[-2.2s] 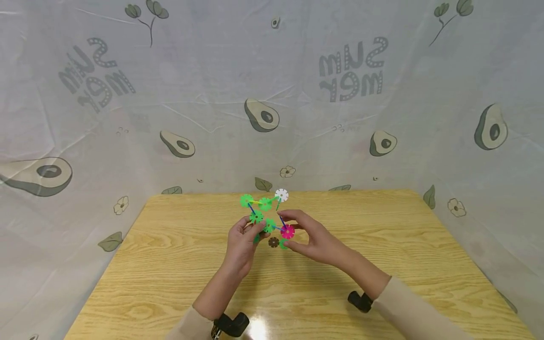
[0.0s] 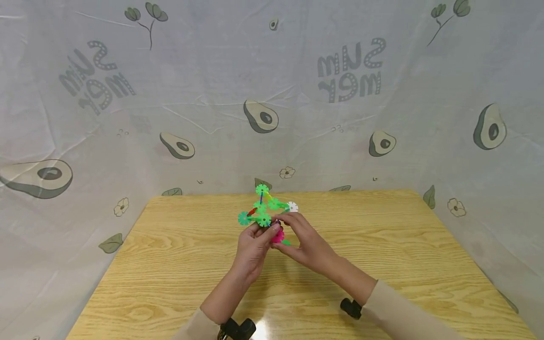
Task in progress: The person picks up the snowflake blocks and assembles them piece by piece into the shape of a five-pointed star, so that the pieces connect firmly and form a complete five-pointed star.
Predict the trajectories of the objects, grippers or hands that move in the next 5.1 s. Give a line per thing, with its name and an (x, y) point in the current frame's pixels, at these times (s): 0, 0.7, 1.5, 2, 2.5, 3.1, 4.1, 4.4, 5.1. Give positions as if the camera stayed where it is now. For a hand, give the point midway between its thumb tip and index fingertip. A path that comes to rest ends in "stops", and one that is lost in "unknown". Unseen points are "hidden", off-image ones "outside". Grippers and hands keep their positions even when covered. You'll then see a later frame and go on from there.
multicolored snowflake block star assembly: (268, 212) (259, 212) (257, 211) (257, 212) (261, 213) (264, 212) (265, 214) (263, 212) (255, 211)
green snowflake block: (286, 243) (286, 243) (284, 245) (282, 236) (281, 225) (281, 216) (278, 220) (276, 218) (265, 215)
left hand: (282, 223) (273, 222) (271, 221) (270, 222) (273, 224) (279, 226) (279, 228) (277, 225) (267, 222)
right hand: (280, 232) (295, 235) (288, 246) (286, 240) (284, 228) (284, 220) (282, 223) (279, 221) (275, 215)

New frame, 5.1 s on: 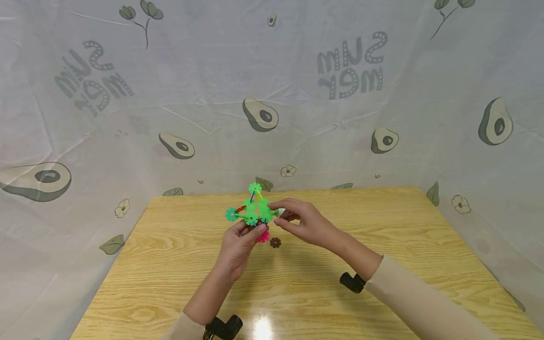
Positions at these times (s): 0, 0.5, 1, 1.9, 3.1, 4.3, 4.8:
multicolored snowflake block star assembly: (256, 211) (233, 199) (232, 204) (241, 208) (254, 209) (268, 216) (268, 217)
green snowflake block: (266, 215) (242, 200) (241, 204) (251, 210) (262, 212) (278, 223) (278, 223)
yellow, purple and green snowflake block piece: hidden (255, 228) (255, 228) (258, 225) (286, 229) (298, 222) (297, 223)
left hand: (268, 222) (245, 210) (244, 212) (252, 217) (265, 219) (281, 231) (282, 228)
right hand: (276, 214) (274, 228) (262, 236) (256, 222) (290, 229) (297, 222) (296, 222)

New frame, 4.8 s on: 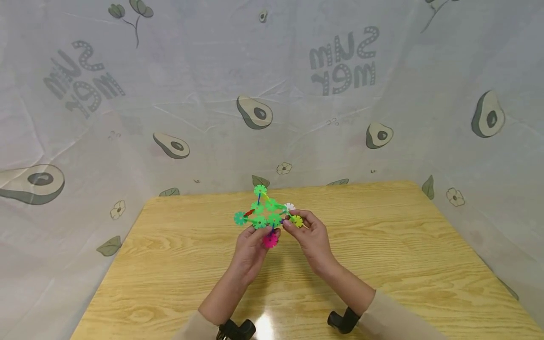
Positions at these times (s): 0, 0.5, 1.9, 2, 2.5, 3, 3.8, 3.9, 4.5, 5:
multicolored snowflake block star assembly: (264, 214) (264, 217) (257, 215) (256, 215) (253, 214) (253, 213) (251, 215) (251, 215) (254, 217) (256, 218)
green snowflake block: (275, 220) (274, 223) (268, 220) (267, 221) (263, 219) (264, 220) (261, 222) (261, 222) (263, 226) (265, 229)
yellow, purple and green snowflake block piece: (293, 219) (293, 224) (285, 220) (284, 222) (280, 222) (280, 224) (277, 225) (277, 227) (278, 234) (279, 239)
brown snowflake block: (273, 240) (273, 240) (273, 240) (273, 240) (273, 240) (272, 238) (279, 236) (288, 232) (295, 211) (285, 214)
left hand: (278, 224) (278, 224) (272, 221) (271, 221) (266, 220) (266, 220) (265, 221) (264, 221) (266, 220) (269, 223)
right hand: (292, 219) (291, 221) (293, 220) (298, 219) (286, 242) (273, 239) (281, 238) (285, 235) (297, 214) (289, 216)

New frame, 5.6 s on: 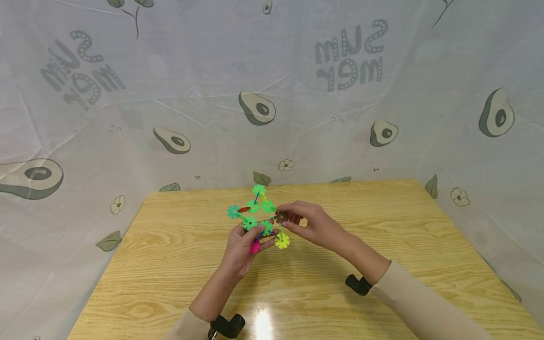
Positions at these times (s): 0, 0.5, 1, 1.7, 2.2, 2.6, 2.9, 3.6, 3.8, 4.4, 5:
multicolored snowflake block star assembly: (259, 217) (259, 217) (260, 216) (261, 211) (261, 211) (259, 211) (259, 212) (260, 212) (261, 211) (263, 210) (268, 206)
green snowflake block: (267, 228) (267, 226) (267, 224) (265, 220) (266, 219) (264, 221) (264, 223) (264, 219) stops
right hand: (285, 219) (284, 219) (281, 222) (281, 217) (287, 210) (285, 211) (283, 213) (297, 202) (296, 206) (284, 213) (290, 208)

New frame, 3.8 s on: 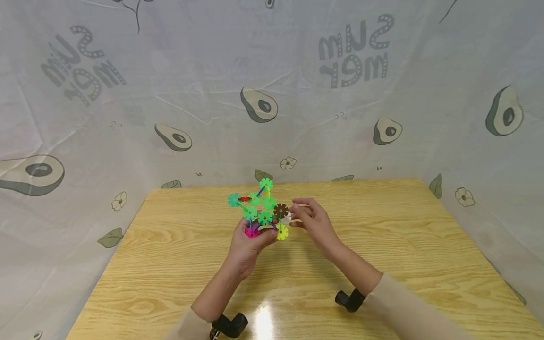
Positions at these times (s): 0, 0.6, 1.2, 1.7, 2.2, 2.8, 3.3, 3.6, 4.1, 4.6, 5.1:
multicolored snowflake block star assembly: (262, 210) (265, 208) (269, 205) (269, 200) stops
green snowflake block: (265, 217) (266, 217) (267, 215) (263, 210) (261, 211) (262, 213) (260, 209) stops
yellow, purple and green snowflake block piece: (281, 231) (281, 233) (278, 231) (269, 230) (264, 234) stops
brown snowflake block: (281, 211) (282, 213) (283, 212) (279, 213) (275, 218) (276, 220) (276, 215) stops
left hand: (278, 221) (278, 222) (273, 221) (273, 214) (273, 213) (273, 213) (271, 207) stops
right hand: (297, 204) (285, 211) (292, 206) (291, 205) (294, 204) (295, 207) (295, 209) (295, 209) (294, 211) stops

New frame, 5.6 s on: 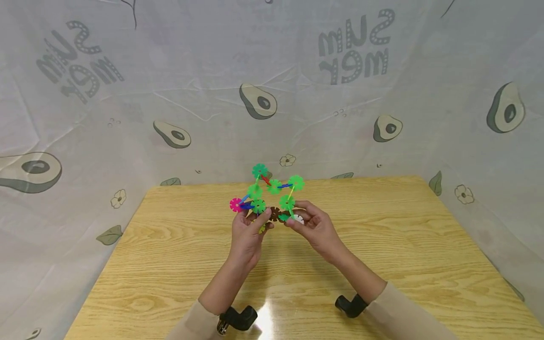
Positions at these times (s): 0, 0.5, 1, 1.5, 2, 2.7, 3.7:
multicolored snowflake block star assembly: (270, 199) (271, 201) (271, 206) (273, 205) (277, 213) (279, 214) (283, 217)
green snowflake block: (258, 206) (259, 208) (261, 212) (262, 210) (266, 216) (267, 218) (272, 220)
yellow, purple and green snowflake block piece: (262, 229) (262, 230) (262, 232) (263, 233) (265, 239) (262, 237) (267, 239)
brown snowflake block: (274, 214) (274, 216) (275, 222) (276, 221) (280, 227) (280, 229) (284, 231)
left hand: (272, 206) (274, 208) (276, 213) (275, 210) (277, 216) (261, 209) (260, 210)
right hand: (294, 214) (292, 217) (292, 221) (293, 220) (313, 200) (312, 203) (315, 205)

